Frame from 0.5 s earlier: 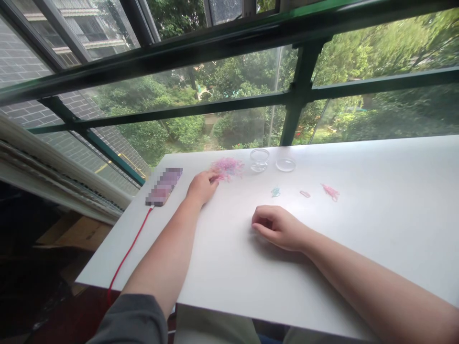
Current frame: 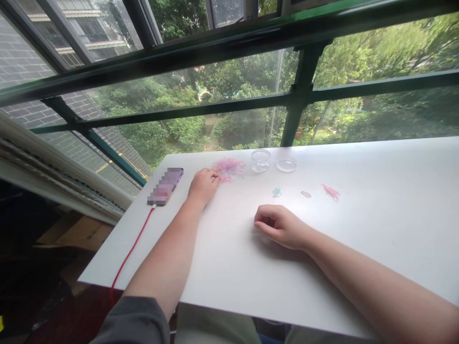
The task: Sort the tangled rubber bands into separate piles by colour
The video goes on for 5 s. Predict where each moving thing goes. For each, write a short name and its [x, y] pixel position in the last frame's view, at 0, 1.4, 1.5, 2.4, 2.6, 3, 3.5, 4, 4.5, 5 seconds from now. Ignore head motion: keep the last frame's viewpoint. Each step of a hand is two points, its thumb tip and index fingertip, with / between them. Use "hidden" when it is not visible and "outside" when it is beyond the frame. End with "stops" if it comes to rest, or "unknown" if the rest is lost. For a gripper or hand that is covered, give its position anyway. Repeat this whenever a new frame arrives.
pale pink rubber band: [217, 179] [259, 216] [258, 216] [261, 211] [289, 194] [331, 184] [323, 186] hidden hidden hidden
left hand: [218, 178]/[220, 179] [251, 211]/[254, 205] [253, 215]/[255, 208] [242, 199]/[241, 200] [242, 199]/[241, 200] [242, 198]/[241, 199] [242, 198]/[239, 198] [242, 198]/[239, 199] [248, 191]/[248, 191] [252, 196]/[247, 196]
right hand: [259, 225]/[261, 230] [265, 211]/[262, 213] [267, 212]/[263, 213] [263, 214]/[261, 217] [294, 194]/[293, 198] [338, 184]/[332, 189] [323, 190]/[325, 188] [340, 182]/[334, 181] [306, 197]/[302, 191] [316, 196]/[307, 190]

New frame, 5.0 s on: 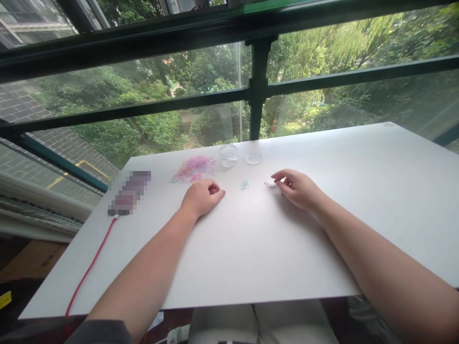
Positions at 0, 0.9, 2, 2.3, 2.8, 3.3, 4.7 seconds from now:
yellow rubber band: hidden hidden hidden hidden [176, 179] [184, 175] [232, 198]
light blue rubber band: hidden hidden hidden hidden [176, 179] [184, 175] [232, 198]
left hand: [224, 192]/[219, 193] [172, 188]/[168, 182] [183, 181]/[178, 179] [178, 182]/[179, 181] [173, 180]/[176, 181] [182, 176]/[185, 178] [233, 204]/[230, 203]
right hand: [279, 185]/[272, 180] [270, 186]/[269, 182] [269, 186]/[271, 183] [269, 187]/[271, 184] [270, 186]/[272, 184] [270, 185]/[273, 183] [234, 201]/[234, 204]

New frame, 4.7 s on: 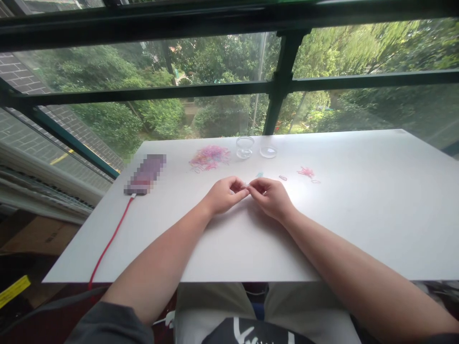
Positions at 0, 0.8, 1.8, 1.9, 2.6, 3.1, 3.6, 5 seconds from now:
yellow rubber band: [247, 187] hidden [240, 182] [240, 184] [233, 179] stops
light blue rubber band: [247, 187] [245, 182] [240, 183] [240, 185] [246, 182] [245, 176] [240, 183] [245, 200]
left hand: [249, 192]/[244, 192] [219, 171]/[217, 172] [243, 184]/[239, 185] [242, 184]/[239, 186] [230, 172]/[227, 177] [232, 174]/[230, 178] [238, 182]/[236, 185] [246, 203]/[234, 190]
right hand: [250, 190]/[248, 193] [247, 183]/[245, 185] [243, 185]/[242, 187] [242, 186]/[242, 188] [248, 183]/[246, 184] [248, 180]/[244, 177] [244, 184]/[241, 185] [247, 201]/[246, 203]

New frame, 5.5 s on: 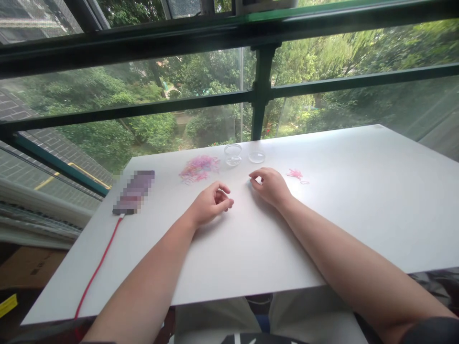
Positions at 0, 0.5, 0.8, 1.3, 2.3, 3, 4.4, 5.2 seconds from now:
light blue rubber band: hidden hidden hidden hidden hidden [182, 181] [228, 191] [235, 196]
left hand: [233, 202]/[228, 196] [186, 187]/[184, 180] [185, 190]/[182, 182] [181, 190]/[178, 184] [181, 184]/[181, 186] [181, 182]/[177, 181] [225, 192]/[221, 191] [236, 198]/[229, 197]
right hand: [254, 181]/[249, 178] [252, 189]/[242, 179] [249, 183]/[242, 177] [256, 187]/[243, 173] [254, 199]/[244, 201] [255, 199]/[245, 201] [240, 196]/[238, 193] [239, 198]/[237, 200]

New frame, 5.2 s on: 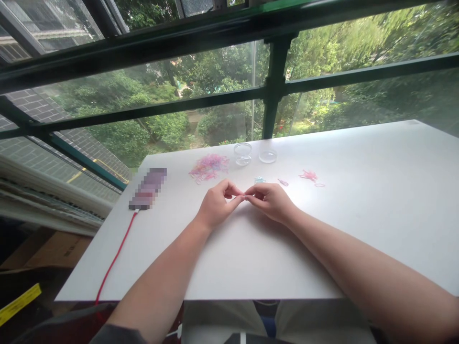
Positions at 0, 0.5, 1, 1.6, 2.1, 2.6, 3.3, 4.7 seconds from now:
light blue rubber band: [244, 196] [247, 194] [257, 182] [257, 183] hidden hidden hidden hidden
bright pink rubber band: hidden hidden hidden hidden hidden hidden [203, 178] [240, 196]
purple-pink rubber band: hidden hidden hidden hidden hidden hidden [203, 178] [240, 196]
left hand: [245, 198]/[238, 196] [245, 198]/[235, 197] [232, 189]/[227, 189] [210, 179]/[208, 180] [181, 178]/[184, 174] [212, 179]/[209, 175] [203, 179]/[203, 182] [240, 198]/[238, 196]
right hand: [248, 198]/[245, 200] [251, 194]/[248, 195] [261, 184]/[258, 184] [253, 186]/[251, 177] [260, 187]/[253, 182] [249, 215]/[246, 217] [251, 213]/[248, 217] [275, 174]/[262, 170]

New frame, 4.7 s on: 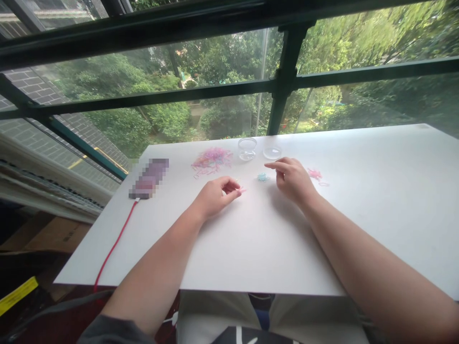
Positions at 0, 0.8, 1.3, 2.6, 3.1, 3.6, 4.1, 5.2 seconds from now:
bright pink rubber band: [242, 191] [249, 195] [245, 197] [324, 167] [307, 171] [308, 173] hidden hidden
purple-pink rubber band: [242, 191] [248, 195] [245, 197] [255, 180] [284, 178] [287, 179] [287, 179] hidden
left hand: [242, 193]/[239, 191] [248, 197]/[243, 196] [245, 197]/[243, 196] [254, 183]/[256, 179] [284, 178]/[287, 178] [267, 158]/[269, 160] [183, 161]/[187, 161] [195, 184]/[189, 174]
right hand: [279, 170]/[265, 166] [249, 200]/[250, 193] [250, 198]/[246, 200] [324, 167]/[322, 168] [312, 171]/[307, 172] [307, 176]/[307, 160] [306, 170]/[302, 171] [282, 175]/[280, 172]

